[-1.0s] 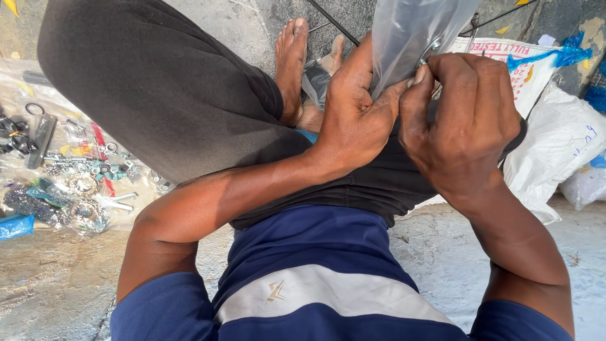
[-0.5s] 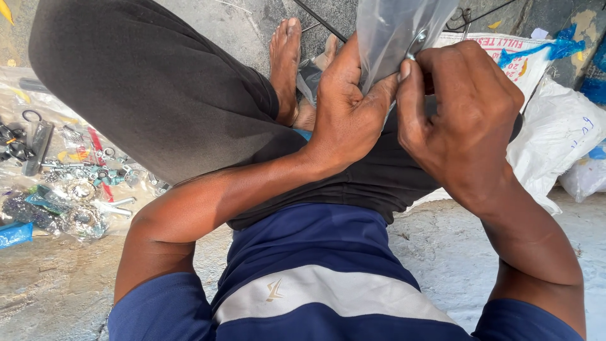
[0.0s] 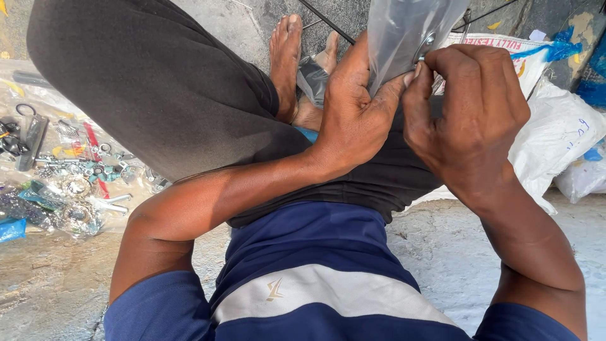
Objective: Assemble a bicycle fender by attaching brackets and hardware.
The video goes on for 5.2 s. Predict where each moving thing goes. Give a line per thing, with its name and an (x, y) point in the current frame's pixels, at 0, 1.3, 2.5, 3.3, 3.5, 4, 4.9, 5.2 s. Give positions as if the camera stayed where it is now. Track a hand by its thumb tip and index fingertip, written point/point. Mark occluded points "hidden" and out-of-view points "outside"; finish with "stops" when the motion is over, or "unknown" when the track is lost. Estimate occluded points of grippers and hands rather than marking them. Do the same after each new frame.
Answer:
plastic-wrapped bicycle fender: (407, 31) (405, 34) (409, 35) (416, 38) (411, 39) (413, 41) (408, 40) (414, 44)
black wire fender stay: (329, 22) (327, 27) (333, 24) (336, 29) (335, 29) (340, 31) stops
left hand: (409, 75)/(409, 46) (403, 76)/(401, 47) (412, 77)/(404, 36) (421, 79)/(413, 39) (419, 81)/(413, 42) (415, 80)/(413, 43) (413, 77)/(412, 47) (421, 82)/(417, 46)
right hand: (437, 79)/(438, 65) (429, 66)/(434, 65) (434, 46)/(450, 40) (435, 57)/(454, 51) (421, 68)/(442, 64) (429, 71)/(436, 73) (419, 58)/(436, 75) (436, 65)/(452, 63)

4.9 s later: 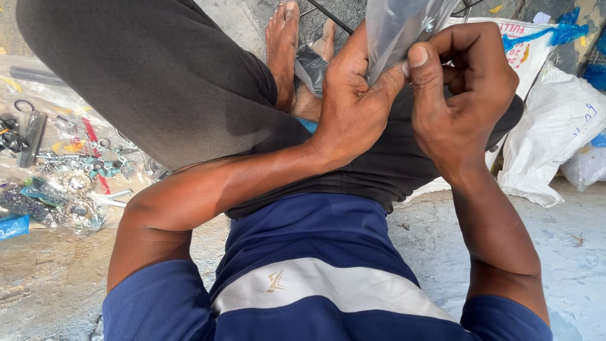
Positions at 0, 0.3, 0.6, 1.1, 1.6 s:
plastic-wrapped bicycle fender: (404, 26) (411, 29) (419, 39) (519, 113) (517, 143)
small silver bolt: (414, 47) (426, 50) (432, 63) hidden hidden
black wire fender stay: (331, 17) (334, 18) (345, 24) (352, 87) (404, 51)
left hand: (410, 64)/(409, 33) (419, 70)/(413, 32) (435, 85)/(432, 39) (413, 187)/(405, 170) (422, 201)/(424, 178)
right hand: (416, 43)/(434, 61) (433, 50)/(450, 48) (447, 47)/(465, 48) (447, 55)/(343, 55) (499, 101)/(399, 14)

